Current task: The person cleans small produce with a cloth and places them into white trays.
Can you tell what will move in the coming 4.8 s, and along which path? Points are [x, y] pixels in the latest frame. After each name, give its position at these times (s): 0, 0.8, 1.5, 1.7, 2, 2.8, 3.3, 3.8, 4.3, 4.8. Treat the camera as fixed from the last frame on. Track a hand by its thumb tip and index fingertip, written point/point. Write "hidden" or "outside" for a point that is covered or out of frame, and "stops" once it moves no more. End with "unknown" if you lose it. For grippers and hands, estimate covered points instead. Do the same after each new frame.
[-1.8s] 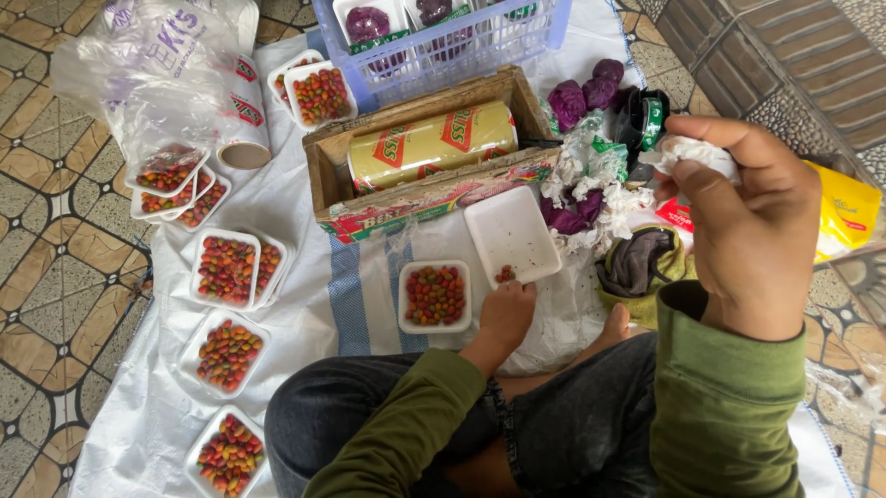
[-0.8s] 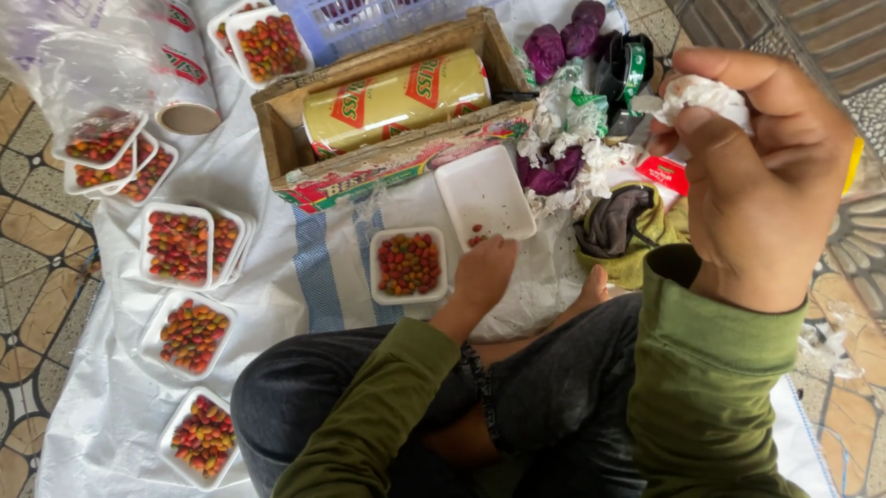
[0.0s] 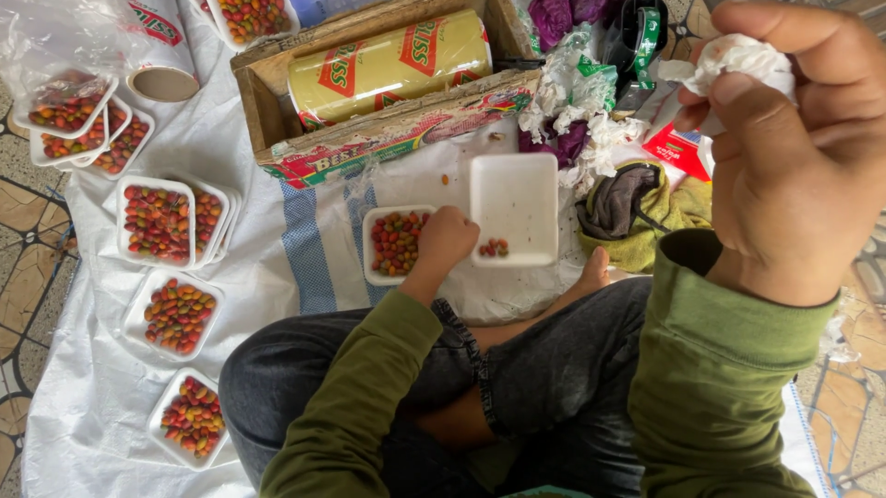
crumpled white tissue: [738, 62] [732, 67] [739, 81] [712, 90] [576, 119] [491, 152] [477, 144] [474, 159] [477, 158] [493, 151]
left hand: [467, 229]/[457, 232] [452, 178]/[448, 188] [477, 215]/[467, 226] [466, 192]/[453, 189] [452, 148]/[459, 121] [477, 184]/[465, 157] [465, 176]/[452, 152] [459, 170]/[452, 156] [467, 173]/[453, 161] [465, 170]/[449, 154]
right hand: [733, 70]/[732, 21] [721, 73]/[722, 25] [720, 91]/[726, 32] [684, 98]/[684, 40] [554, 126]/[542, 81] [478, 157]/[467, 120] [466, 150]/[458, 123] [459, 164]/[449, 139] [466, 163]/[456, 139] [470, 155]/[468, 135]

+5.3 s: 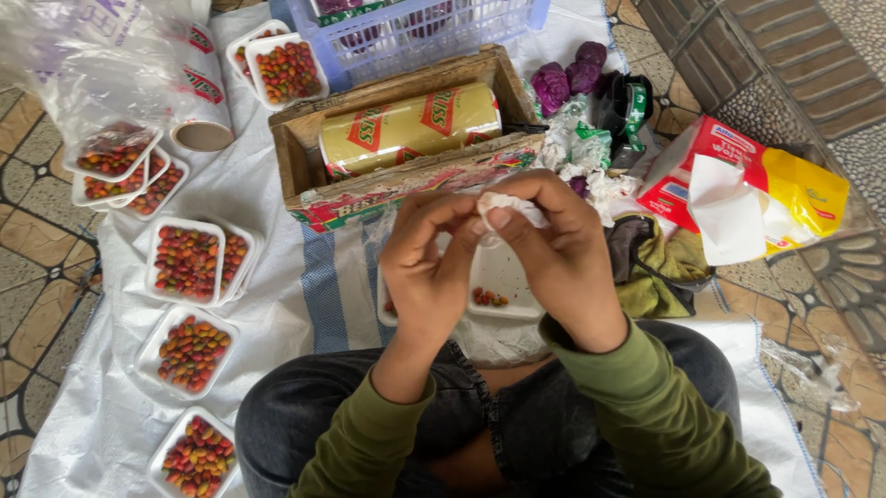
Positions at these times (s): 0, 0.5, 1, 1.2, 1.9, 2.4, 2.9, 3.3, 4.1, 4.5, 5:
crumpled white tissue: [507, 210] [503, 205] [486, 234] [502, 234] [517, 216] [515, 210] [509, 243] [512, 239] [508, 210] [555, 253] [590, 240]
small orange tomato: [487, 216] [487, 217] [487, 219] [488, 214] [502, 218] [500, 218] [493, 195] [491, 201] [505, 205] [540, 231] [498, 215]
left hand: [481, 218]/[474, 203] [479, 212]/[473, 194] [490, 221]/[483, 199] [492, 222]/[488, 197] [501, 226]/[500, 201] [499, 220]/[496, 203] [488, 215]/[486, 191] [489, 207]/[485, 183] [505, 212]/[504, 195] [542, 238]/[542, 221] [502, 227]/[505, 200]
right hand: [493, 210]/[492, 203] [496, 203]/[492, 194] [489, 213]/[482, 212] [500, 205]/[490, 206] [518, 189]/[513, 197] [514, 195]/[509, 195] [497, 199]/[483, 217] [498, 196]/[485, 208] [522, 211]/[515, 194] [540, 216]/[535, 209] [580, 202]/[559, 201]

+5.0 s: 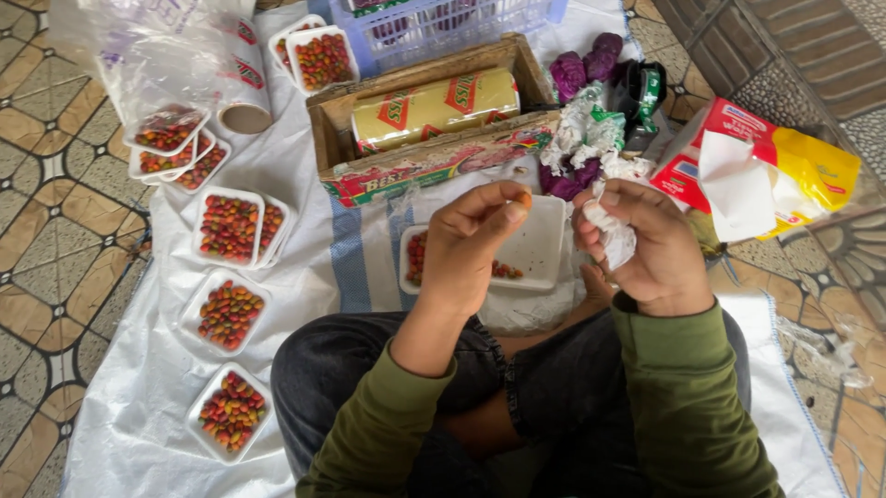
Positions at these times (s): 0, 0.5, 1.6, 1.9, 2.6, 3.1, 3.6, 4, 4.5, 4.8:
crumpled white tissue: [611, 230] [657, 214] [628, 205] [621, 210] [596, 214] [540, 234] [559, 248] stops
small orange tomato: [523, 201] [506, 208] hidden hidden hidden hidden hidden hidden hidden hidden
small red-orange tomato: hidden hidden hidden hidden [513, 228] [527, 240] [545, 255] [542, 252] stops
left hand: [527, 211]/[529, 187] [499, 219]/[506, 202] [486, 265]/[485, 275] [495, 269]/[493, 273] [514, 231]/[515, 219] [531, 238]/[529, 221] [544, 251]/[550, 239] [541, 248]/[547, 235] stops
right hand: [602, 192]/[581, 192] [656, 181]/[633, 180] [632, 180]/[622, 180] [620, 190]/[624, 190] [596, 198]/[589, 184] [550, 242]/[536, 210] [561, 250]/[553, 238] [557, 242]/[549, 230] [556, 241]/[549, 232] [548, 236]/[544, 226]

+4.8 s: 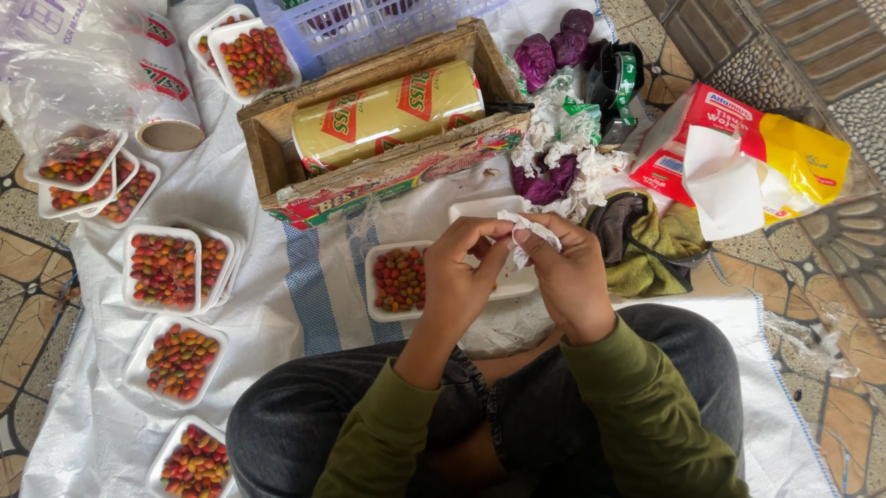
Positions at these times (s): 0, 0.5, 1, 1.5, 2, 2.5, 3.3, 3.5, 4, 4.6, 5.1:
crumpled white tissue: [526, 235] [529, 231] [534, 233] [536, 231] [507, 247] [531, 236] [523, 239] [527, 240] stops
left hand: [511, 238]/[512, 225] [511, 234]/[505, 222] [513, 235]/[513, 224] [525, 246]/[523, 225] [503, 233]/[507, 215] [519, 238]/[520, 219] [519, 242]/[512, 230] [524, 246]/[517, 230] [526, 247]/[522, 228] [528, 244]/[526, 228] [521, 243]/[520, 229]
right hand: [514, 227]/[510, 216] [522, 226]/[510, 224] [524, 231]/[521, 223] [528, 232]/[530, 224] [507, 237]/[499, 230] [527, 220]/[530, 210] [514, 226]/[517, 216] [525, 226]/[525, 220] [531, 224]/[527, 217] [535, 223]/[533, 219] [530, 226]/[530, 223]

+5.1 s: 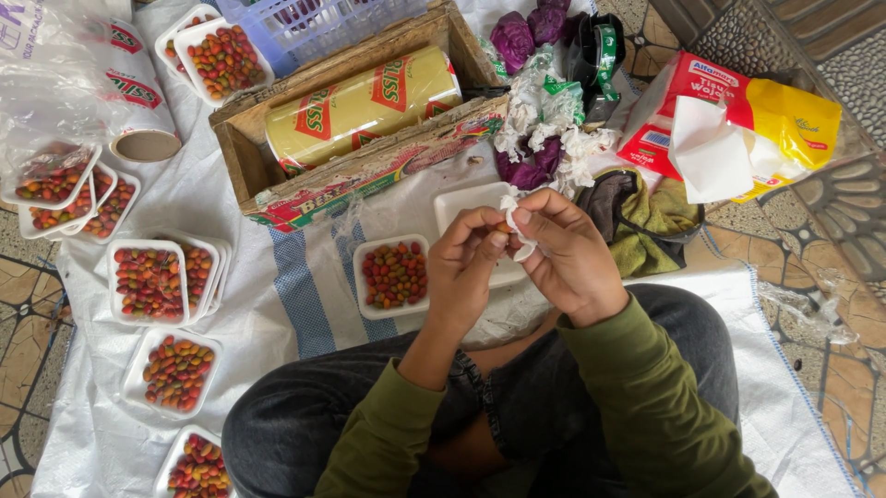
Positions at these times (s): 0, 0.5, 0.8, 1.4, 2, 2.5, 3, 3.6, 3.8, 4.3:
crumpled white tissue: [518, 225] [516, 226] [504, 221] [506, 223] [502, 225] [513, 226] [497, 216] [504, 219] [505, 206] [515, 207]
small red-orange tomato: [504, 228] [501, 228] [492, 219] [495, 221] [487, 214] [489, 221] [486, 217] [473, 247] [476, 280] hidden
left hand: [504, 232]/[503, 217] [500, 229]/[499, 215] [490, 222]/[489, 208] [498, 224]/[493, 210] [485, 217]/[483, 202] [498, 223]/[497, 211] [488, 219]/[480, 205] [468, 251]/[478, 233] [471, 282]/[484, 263] [358, 243]/[362, 247]
right hand: [514, 213]/[514, 210] [513, 215]/[513, 209] [508, 210]/[509, 205] [510, 210]/[509, 205] [489, 221]/[491, 198] [500, 211]/[503, 203] [492, 198]/[486, 202] [506, 199]/[498, 212] [523, 195]/[507, 205] [518, 221]/[519, 182]

